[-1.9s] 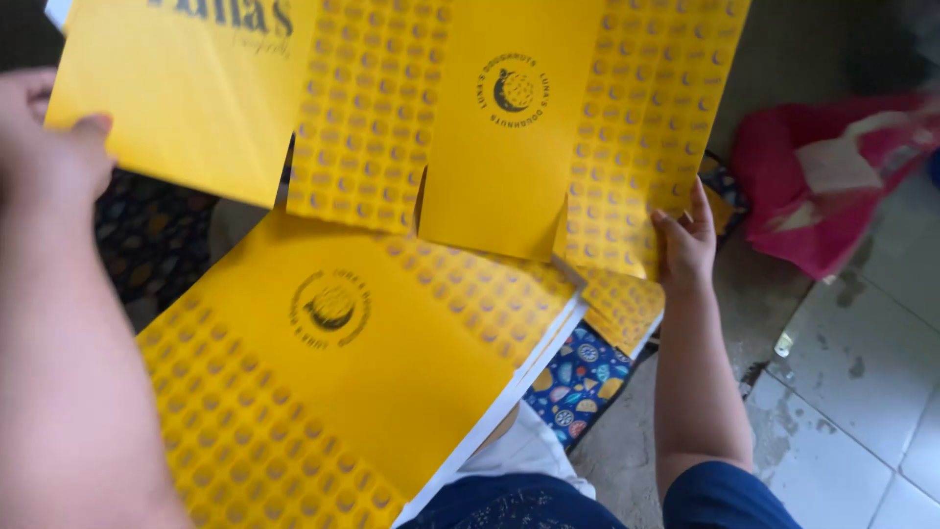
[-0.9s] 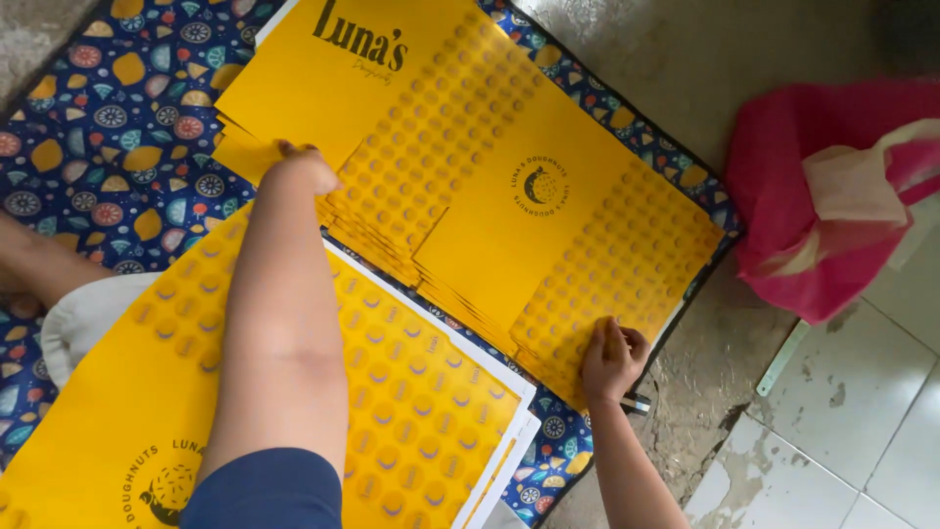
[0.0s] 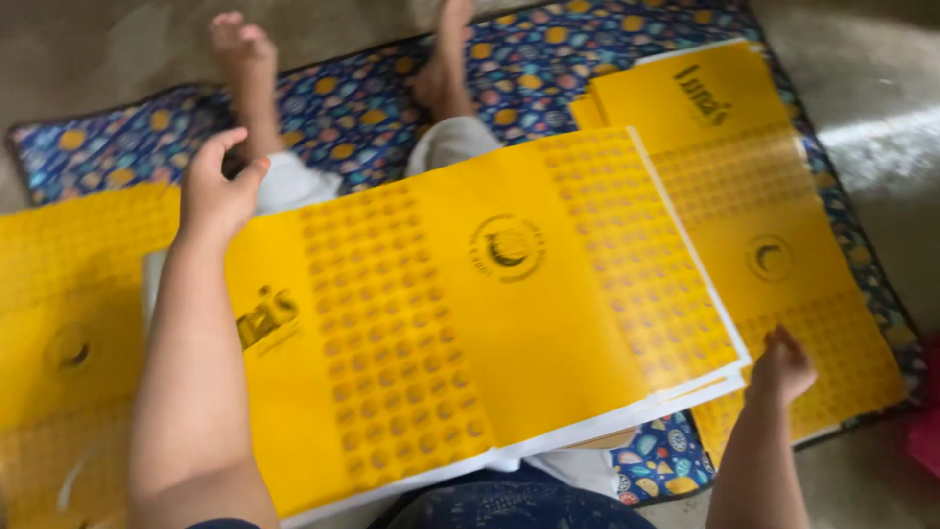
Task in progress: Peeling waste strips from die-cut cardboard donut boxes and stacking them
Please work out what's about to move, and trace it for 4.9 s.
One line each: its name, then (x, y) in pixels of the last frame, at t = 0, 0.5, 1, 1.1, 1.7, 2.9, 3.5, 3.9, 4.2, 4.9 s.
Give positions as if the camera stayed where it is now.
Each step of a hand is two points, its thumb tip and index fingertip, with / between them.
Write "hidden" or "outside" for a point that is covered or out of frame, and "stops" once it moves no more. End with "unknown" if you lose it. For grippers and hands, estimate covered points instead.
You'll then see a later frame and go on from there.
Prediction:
yellow die-cut donut box sheet: (441, 309) (473, 307) (479, 313) (479, 312) (477, 318) (466, 322) stops
left hand: (263, 162)/(246, 134) (202, 287)/(139, 275) (197, 303)/(125, 295) (196, 302)/(130, 295) (196, 299)/(153, 287) (146, 403)/(119, 366) (140, 395)/(131, 366) (147, 391)/(146, 368) (139, 400)/(131, 374) (136, 398)/(127, 368)
right hand: (773, 336)/(776, 327) (661, 285)/(674, 259) (376, 256)/(353, 207) (343, 246)/(338, 207) (342, 249)/(343, 207) (306, 275)/(285, 250) (138, 361)/(142, 352) (140, 362)/(140, 353) (137, 361)/(145, 350) (132, 359)/(144, 347)

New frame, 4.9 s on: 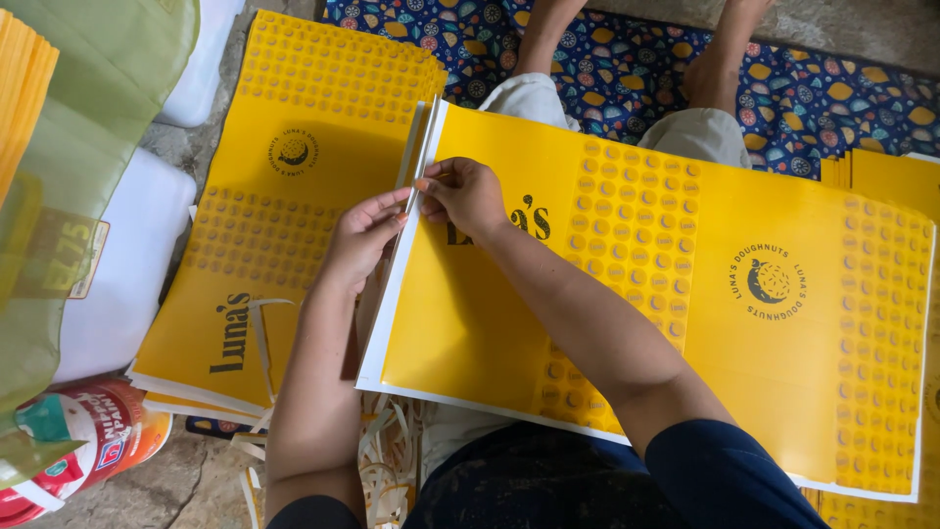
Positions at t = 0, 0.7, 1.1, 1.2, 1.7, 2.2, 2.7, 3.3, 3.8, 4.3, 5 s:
yellow die-cut donut box sheet: (661, 298) (662, 299) (667, 297) (667, 299) (667, 297) (664, 296) (666, 297) (744, 283) (721, 273) (727, 271) (721, 280)
short white waste strip: hidden hidden hidden hidden hidden hidden hidden (483, 258) (477, 242) (460, 218) (477, 237)
left hand: (404, 217)/(405, 187) (408, 216)/(409, 198) (412, 246)/(399, 229) (412, 260)/(399, 239) (407, 266)/(403, 252) (405, 290)/(405, 246) (421, 282)/(416, 228) (482, 295)/(465, 260) (464, 312)/(462, 270) (392, 367)/(383, 289) (464, 178)/(451, 172)
right hand: (423, 181)/(428, 177) (434, 191)/(444, 168) (441, 176)/(446, 147) (440, 179)/(443, 153) (406, 239)/(402, 227) (425, 246)/(420, 233) (455, 266)/(430, 191) (566, 313)/(572, 248) (484, 350)/(483, 276) (473, 342)/(476, 269) (497, 208)/(497, 161)

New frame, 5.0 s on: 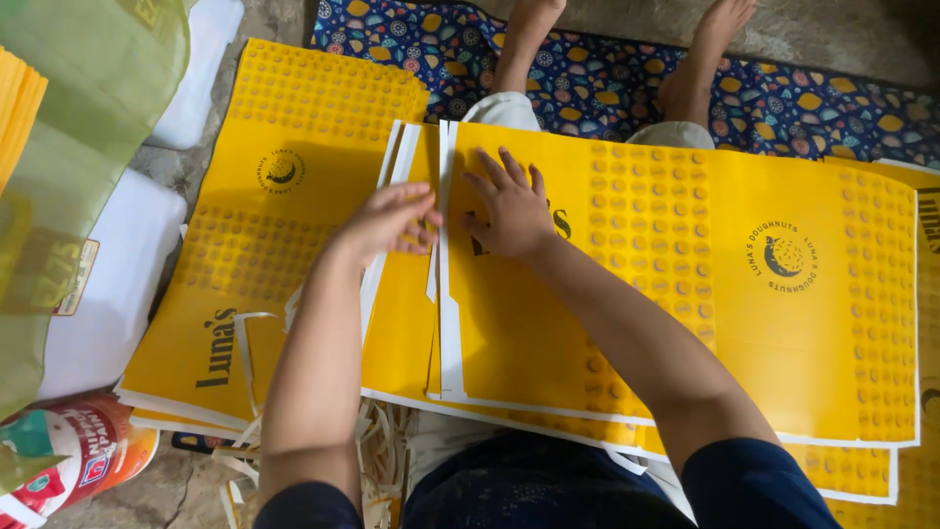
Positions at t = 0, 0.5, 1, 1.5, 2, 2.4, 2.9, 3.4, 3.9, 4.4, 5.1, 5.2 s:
yellow die-cut donut box sheet: (683, 287) (683, 280) (676, 282) (683, 286) (667, 281) (668, 286) (667, 287) (675, 289) (675, 288) (618, 289) (623, 278) (621, 278)
short white waste strip: (444, 250) (418, 273) (422, 267) (423, 240) (423, 240) (423, 240) (423, 240) (423, 240) (423, 240) hidden hidden hidden
long white and yellow waste strip: hidden hidden hidden (658, 423) (644, 418) (642, 422) (640, 422) (616, 419) (627, 418) (579, 418) (546, 387) (533, 388)
left hand: (431, 193)/(423, 188) (445, 145)/(444, 145) (433, 226)/(399, 172) (428, 407)/(427, 376) (433, 381)/(430, 367) (425, 392)/(433, 370) (426, 397)/(441, 373) (520, 454)/(511, 449) (522, 438)/(514, 435) (522, 414)/(506, 421) (518, 307)/(535, 317) (522, 316)/(535, 324)
right hand: (467, 222)/(466, 177) (453, 215)/(457, 169) (492, 225)/(477, 188) (522, 342)/(512, 283) (500, 329)/(491, 268) (497, 331)/(490, 269) (497, 331)/(489, 270) (499, 331)/(490, 272) (653, 338)/(642, 300) (623, 363)/(616, 312) (586, 403)/(585, 383) (578, 400)/(577, 382)

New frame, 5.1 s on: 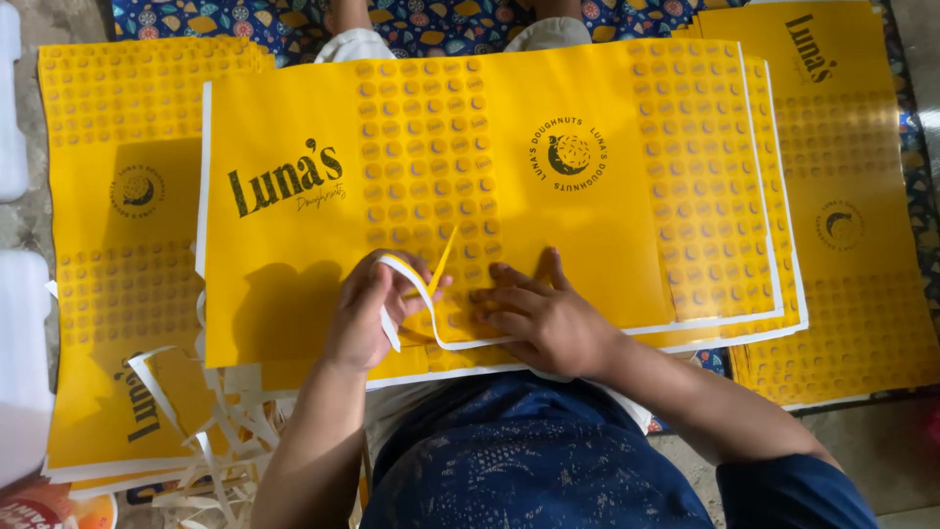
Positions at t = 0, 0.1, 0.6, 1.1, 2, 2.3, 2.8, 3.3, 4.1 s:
yellow die-cut donut box sheet: (496, 203) (496, 202) (489, 208) (496, 209) (440, 204) (450, 198) (425, 192) (417, 194) (412, 191)
long white and yellow waste strip: (441, 338) (438, 341) (429, 342) (419, 318) (365, 345) (441, 251) (465, 290) (556, 348) (522, 340)
left hand: (386, 267)/(413, 271) (405, 273)/(424, 277) (390, 268)/(416, 276) (367, 261)/(412, 266) (224, 285)/(312, 263) (391, 273)/(459, 249) (512, 329)/(493, 246) (520, 334)/(507, 246) (593, 326)/(607, 259)
right hand: (495, 339)/(486, 320) (488, 338)/(480, 321) (453, 339)/(463, 339) (451, 337)/(461, 333) (472, 342)/(447, 312) (557, 335)/(558, 281) (566, 313)/(567, 284) (642, 312)/(629, 296) (697, 248)/(698, 247)

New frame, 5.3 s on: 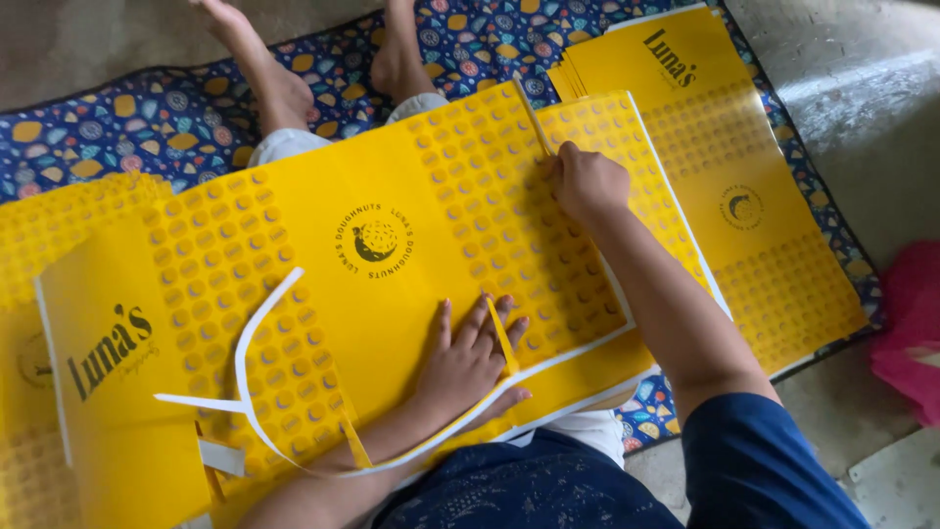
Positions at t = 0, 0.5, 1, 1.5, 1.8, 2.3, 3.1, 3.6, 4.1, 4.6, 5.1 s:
long white and yellow waste strip: (470, 416) (457, 396) (453, 375) (379, 336) (411, 346) (329, 336) (266, 363) (391, 370) (377, 356) (378, 332) (409, 329)
left hand: (531, 394)/(526, 321) (523, 397)/(522, 323) (520, 396)/(521, 327) (514, 417)/(521, 366) (434, 364)/(352, 265) (165, 240)/(207, 253) outside (269, 228)/(305, 246) (202, 243)/(268, 256) (246, 265)/(316, 258) (397, 273)/(442, 288)
right hand: (550, 162)/(567, 167) (548, 118)/(547, 131) (558, 99)/(576, 63) (407, 352)/(427, 347) (432, 369)/(436, 358) (393, 391)/(369, 329) (460, 339)/(460, 329) (432, 378)/(439, 379) (458, 341)/(441, 348) (404, 361)/(386, 320) (412, 354)/(402, 354)

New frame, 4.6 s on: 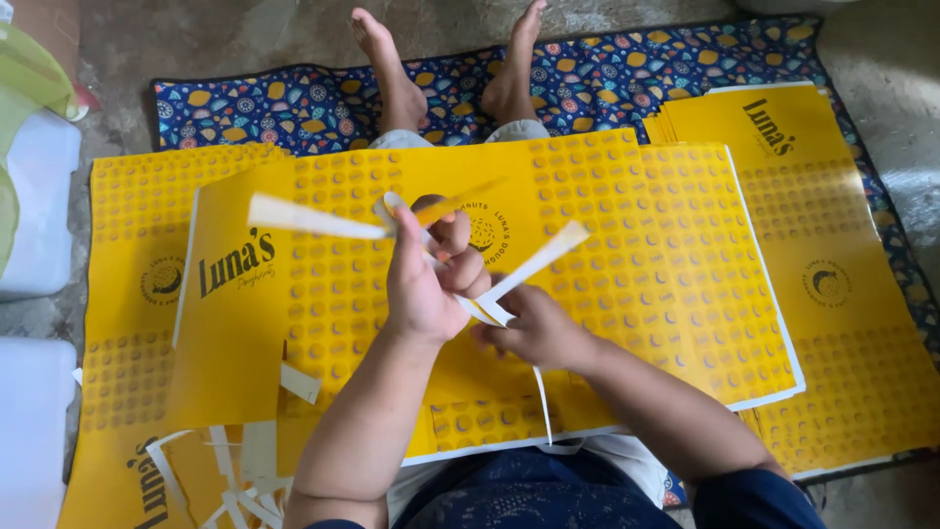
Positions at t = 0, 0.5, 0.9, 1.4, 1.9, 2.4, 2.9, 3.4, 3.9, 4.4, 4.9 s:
long white and yellow waste strip: (473, 301) (500, 305) (501, 343) (502, 305) (507, 325) (246, 465) outside hidden hidden hidden hidden
left hand: (393, 212)/(447, 219) (497, 255)/(529, 280) (527, 317)/(532, 333) (489, 314)/(501, 271) (487, 338)/(486, 335) (253, 481)/(248, 461) outside outside (343, 383)/(318, 338) (325, 388)/(315, 363) (333, 435)/(337, 397)
right hand: (482, 338)/(472, 299) (505, 322)/(494, 321) (523, 337)/(477, 298) (534, 319)/(517, 287) (509, 333)/(517, 309) (278, 457)/(248, 459) outside outside (547, 295)/(538, 259) (603, 302)/(597, 247) (448, 364)/(418, 328)

